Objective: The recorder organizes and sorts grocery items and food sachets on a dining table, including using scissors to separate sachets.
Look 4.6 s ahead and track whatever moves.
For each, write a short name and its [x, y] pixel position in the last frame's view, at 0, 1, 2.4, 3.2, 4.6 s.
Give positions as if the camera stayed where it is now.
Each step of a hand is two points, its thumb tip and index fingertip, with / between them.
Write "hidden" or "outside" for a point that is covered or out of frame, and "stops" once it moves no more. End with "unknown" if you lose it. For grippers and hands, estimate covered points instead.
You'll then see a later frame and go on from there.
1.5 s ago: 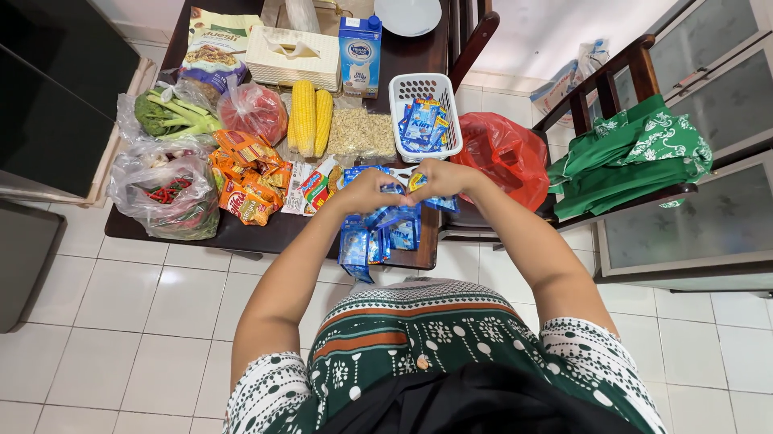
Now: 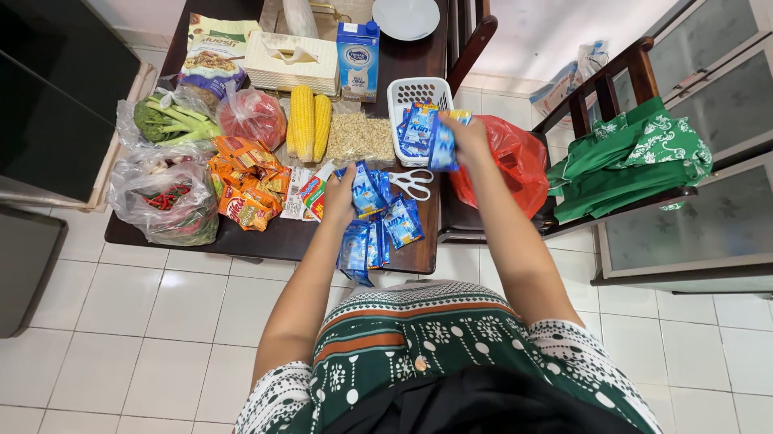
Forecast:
strip of blue detergent sachets: [377, 199] [405, 184] [397, 216] [399, 208] [395, 219]
blue detergent sachet: [446, 142] [429, 130] stops
left hand: [351, 165]/[357, 168] [402, 175]/[408, 170] [405, 217]/[394, 203] [401, 188]/[396, 192] [404, 228]/[403, 215]
right hand: [441, 115]/[442, 115] [421, 166]/[437, 146] [411, 216]/[414, 206] [408, 184]/[415, 191] [414, 228]/[417, 218]

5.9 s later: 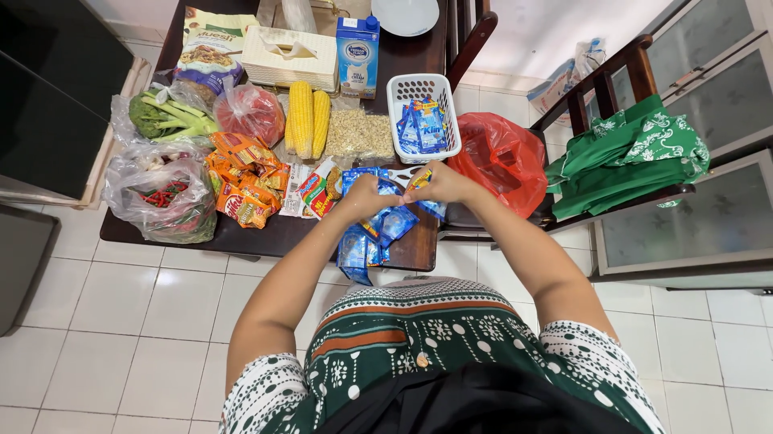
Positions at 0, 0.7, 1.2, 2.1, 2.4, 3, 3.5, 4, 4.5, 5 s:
strip of blue detergent sachets: [391, 217] [373, 205] [375, 195] [396, 192] [398, 201] [396, 201] [402, 209] [398, 201] [398, 206] [391, 207]
blue detergent sachet: [430, 197] [436, 188] [446, 121] [424, 127] stops
left hand: [401, 204]/[395, 197] [365, 175]/[355, 183] [355, 167]/[361, 166] [398, 180]/[402, 176] [405, 192]/[407, 181] [399, 180]/[399, 180] [408, 207]/[402, 192] [405, 186]/[403, 188] [404, 210]/[400, 194] [406, 201]/[403, 197]
right hand: [408, 203]/[408, 199] [420, 170]/[422, 170] [458, 91]/[463, 88] [414, 167]/[435, 125] [408, 190]/[405, 180] [404, 179]/[403, 180] [417, 205]/[412, 191] [409, 188]/[418, 192] [412, 207]/[415, 197] [410, 200]/[409, 199]

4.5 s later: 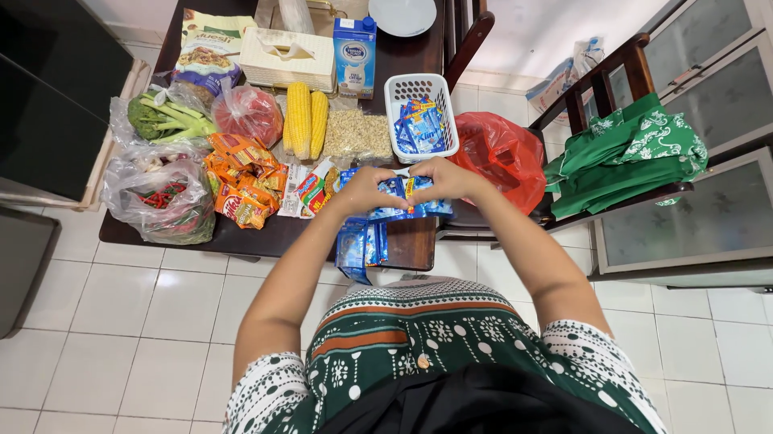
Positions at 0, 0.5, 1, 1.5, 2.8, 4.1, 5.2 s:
strip of blue detergent sachets: [399, 205] [391, 206] [390, 200] [382, 202] [363, 190] [399, 160] [397, 196]
blue detergent sachet: [432, 203] [435, 199] [440, 196] [435, 195] [449, 171] hidden [415, 126]
left hand: [404, 209]/[400, 193] [406, 199]/[403, 196] [407, 214]/[404, 193] [402, 200]/[400, 200] [371, 164]/[366, 171] [391, 171]/[396, 169] [398, 177]/[398, 178]
right hand: [412, 206]/[415, 196] [410, 199]/[409, 197] [419, 208]/[414, 197] [412, 201]/[413, 198] [436, 145]/[433, 147] [417, 139]/[415, 136] [404, 174]/[402, 178]

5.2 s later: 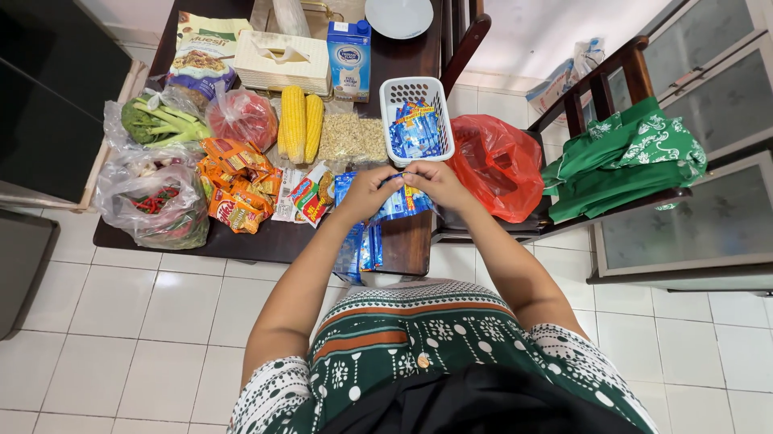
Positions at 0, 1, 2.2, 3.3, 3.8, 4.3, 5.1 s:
strip of blue detergent sachets: [400, 201] [400, 212] [394, 214] [381, 208] [377, 212] [361, 198] [402, 179]
blue detergent sachet: hidden [432, 212] [431, 207] [424, 198] [430, 201] [441, 184] [405, 179]
left hand: [401, 183]/[400, 183] [398, 210]/[392, 198] [403, 210]/[396, 210] [398, 200]/[396, 197] [397, 215]/[392, 202] [355, 170]/[359, 177] [385, 161]/[386, 155]
right hand: [407, 179]/[405, 183] [406, 208]/[416, 207] [408, 210]/[411, 206] [405, 200]/[407, 197] [408, 214]/[410, 205] [429, 154]/[423, 160] [401, 182]/[403, 165]

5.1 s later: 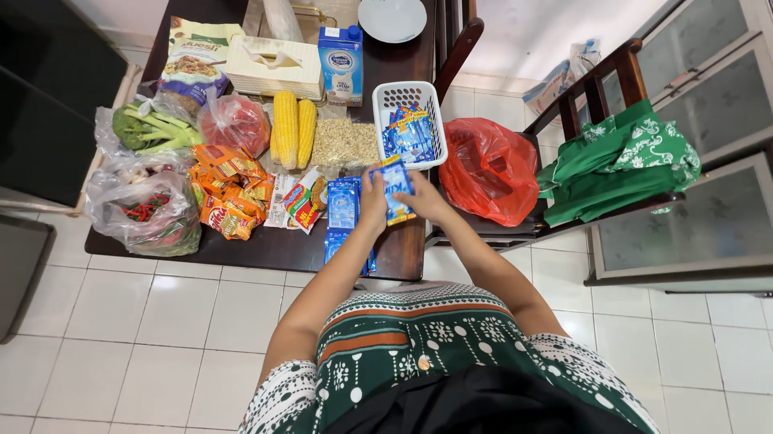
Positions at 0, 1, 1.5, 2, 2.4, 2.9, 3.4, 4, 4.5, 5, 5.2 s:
stack of blue detergent sachets: hidden [416, 128] [412, 115] [429, 110] [422, 118] [394, 131] [387, 132] [386, 129] [388, 120] [376, 127] [376, 127]
left hand: [377, 173]/[379, 166] [410, 148]/[407, 141] [412, 147]/[409, 138] [402, 118]/[397, 112] [405, 116]/[419, 116] [375, 123]/[397, 125] [370, 126]/[391, 126] [370, 125]/[393, 126] [367, 119]/[387, 119] [370, 124]/[379, 126] [370, 123]/[381, 125]
right hand: [393, 195]/[396, 177] [413, 128]/[423, 117] [406, 137]/[433, 113] [427, 110]/[436, 94] [422, 97]/[441, 73] [438, 88]/[434, 100] [411, 132]/[420, 137] [421, 114]/[427, 112] [389, 119]/[402, 91] [428, 142]/[403, 100] [405, 144]/[419, 103]

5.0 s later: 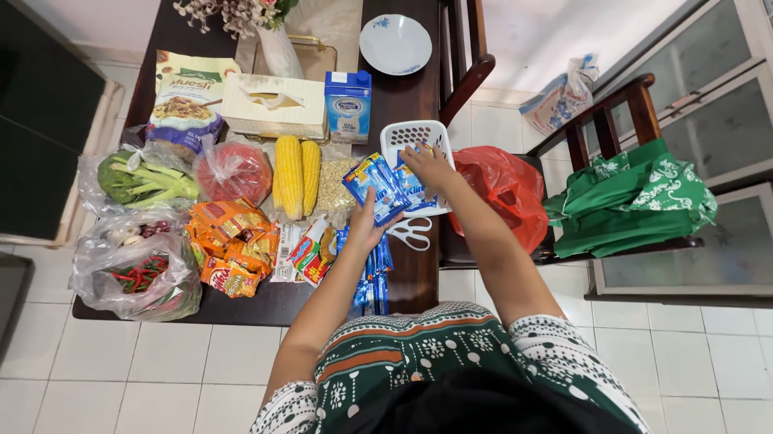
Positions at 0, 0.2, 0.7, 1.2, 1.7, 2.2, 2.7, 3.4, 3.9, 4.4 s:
stack of blue detergent sachets: [377, 188] [376, 188] [373, 188] [368, 194] [368, 198] [374, 200] [387, 205] stops
left hand: [370, 187]/[379, 185] [371, 187]/[381, 184] [367, 187]/[377, 183] [363, 194]/[373, 193] [362, 197]/[373, 195] [368, 201]/[377, 196] [384, 205]/[387, 199] stops
right hand: [430, 194]/[403, 152] [407, 198]/[420, 154] [431, 190]/[421, 171] [427, 199]/[403, 162] [419, 166]/[406, 164] [411, 186]/[401, 189] [413, 170]/[403, 175] [421, 183]/[406, 170] [423, 172]/[418, 152] [421, 183]/[414, 168]

